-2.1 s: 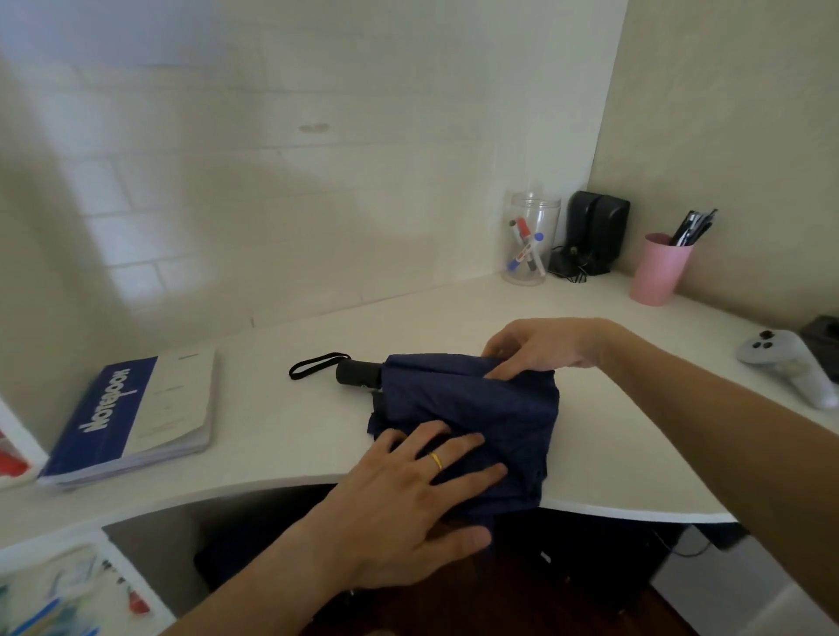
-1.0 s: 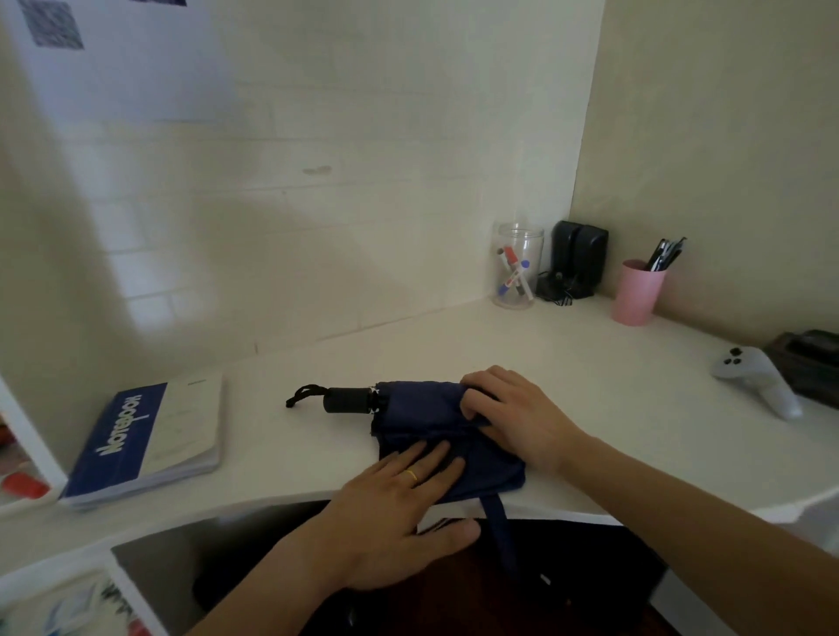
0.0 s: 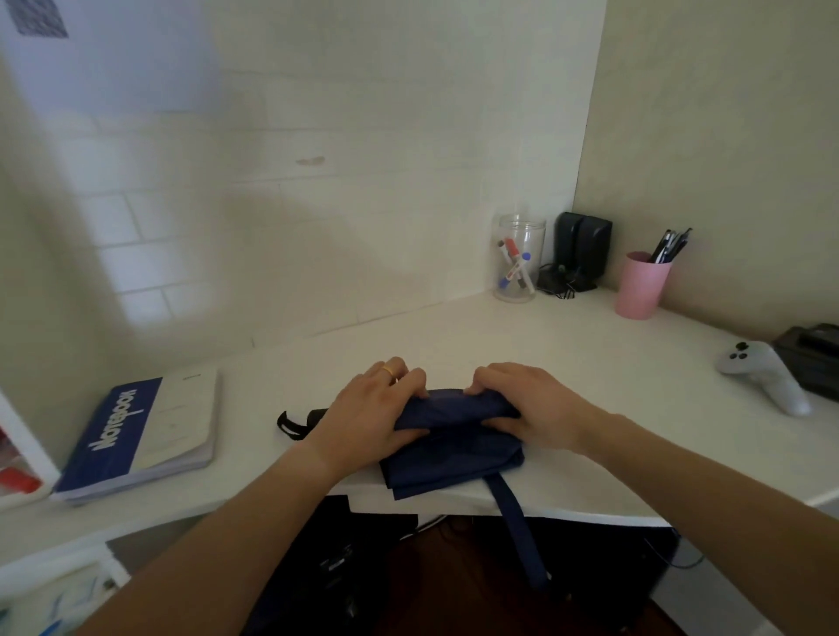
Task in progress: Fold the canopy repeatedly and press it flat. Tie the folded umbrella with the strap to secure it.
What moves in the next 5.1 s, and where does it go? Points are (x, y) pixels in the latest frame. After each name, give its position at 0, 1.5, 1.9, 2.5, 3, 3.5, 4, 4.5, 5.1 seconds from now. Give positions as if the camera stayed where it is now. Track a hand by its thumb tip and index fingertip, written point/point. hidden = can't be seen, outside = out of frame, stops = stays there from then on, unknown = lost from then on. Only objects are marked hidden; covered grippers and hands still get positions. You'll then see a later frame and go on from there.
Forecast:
navy blue folding umbrella: (435, 420) (425, 432) (426, 437) (437, 420) (439, 387) (450, 437) (454, 443) (455, 446) (461, 445)
left hand: (427, 428)/(420, 397) (400, 437)/(416, 399) (438, 458)/(427, 396) (455, 438)/(428, 404) (465, 403)/(425, 372) (438, 452)/(446, 415) (434, 441)/(451, 414) (437, 443)/(455, 415) (439, 430)/(453, 418)
right hand: (486, 420)/(475, 397) (506, 436)/(497, 407) (511, 446)/(511, 433) (507, 467)/(507, 459) (490, 456)/(486, 452) (488, 500)/(493, 457) (508, 441)/(503, 432) (493, 428)/(497, 402) (494, 451)/(484, 439)

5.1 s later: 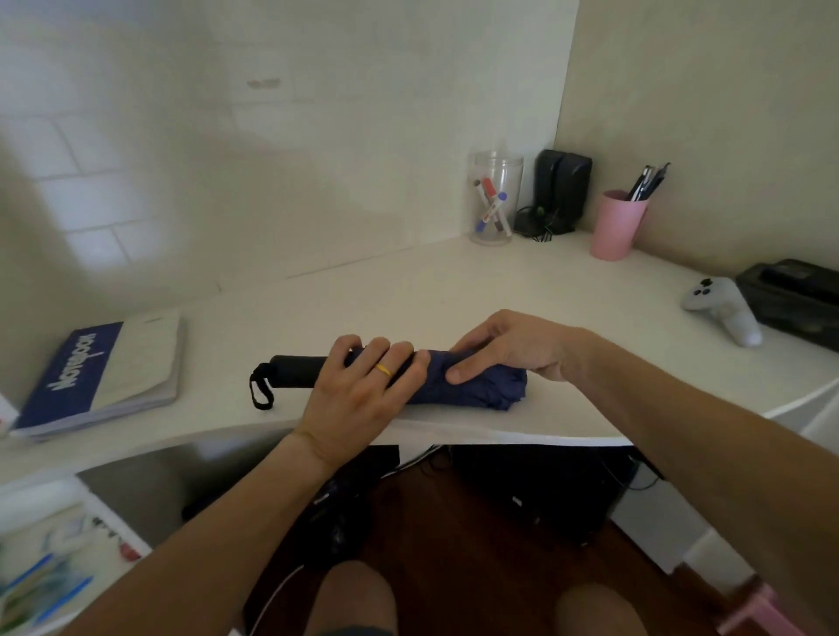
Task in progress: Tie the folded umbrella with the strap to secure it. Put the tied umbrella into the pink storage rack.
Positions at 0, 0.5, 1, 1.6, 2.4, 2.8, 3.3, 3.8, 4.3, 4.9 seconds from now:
navy blue folding umbrella: (422, 376) (416, 333) (413, 236) (402, 236) (372, 185) (382, 202) (484, 327) (488, 342) (494, 340) outside
left hand: (399, 362)/(414, 351) (435, 368)/(415, 319) (423, 173)/(411, 201) (415, 92)/(395, 118) (445, 171)/(424, 192) (462, 180)/(441, 219) (416, 302)/(421, 355) (409, 336)/(405, 313) (412, 335)/(394, 327) outside
right hand: (453, 382)/(446, 372) (460, 338)/(450, 310) (396, 306)/(427, 258) (392, 303)/(416, 246) (421, 285)/(438, 308) (447, 269)/(423, 333) (543, 336)/(517, 332) (557, 341)/(569, 317) (597, 347)/(623, 341) outside

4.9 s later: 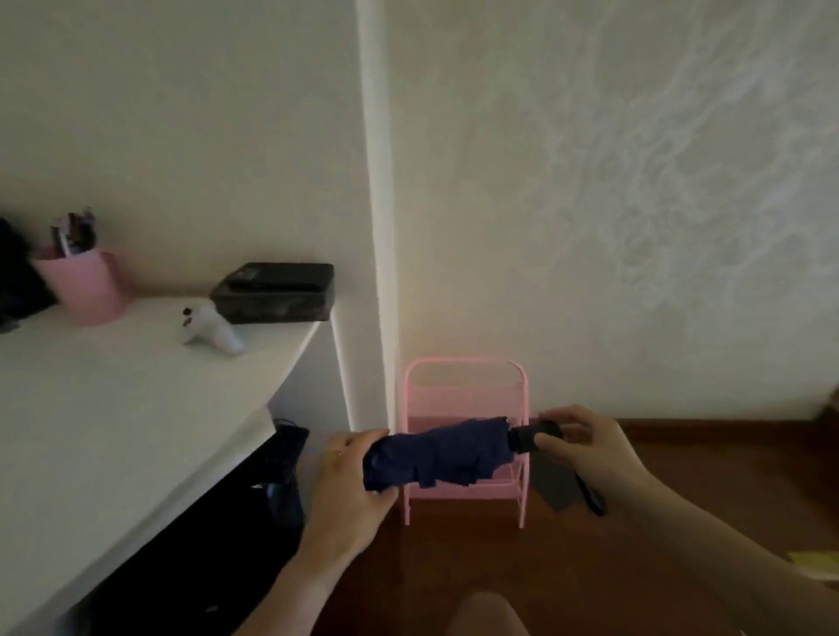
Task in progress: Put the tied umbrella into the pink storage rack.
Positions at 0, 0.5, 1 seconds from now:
navy blue folding umbrella: (459, 450) (477, 406) (466, 436)
left hand: (397, 495)/(389, 436) (440, 412)/(443, 395) (438, 429)/(436, 437)
right hand: (536, 440)/(538, 422) (517, 409)/(514, 402) (503, 427)/(501, 425)

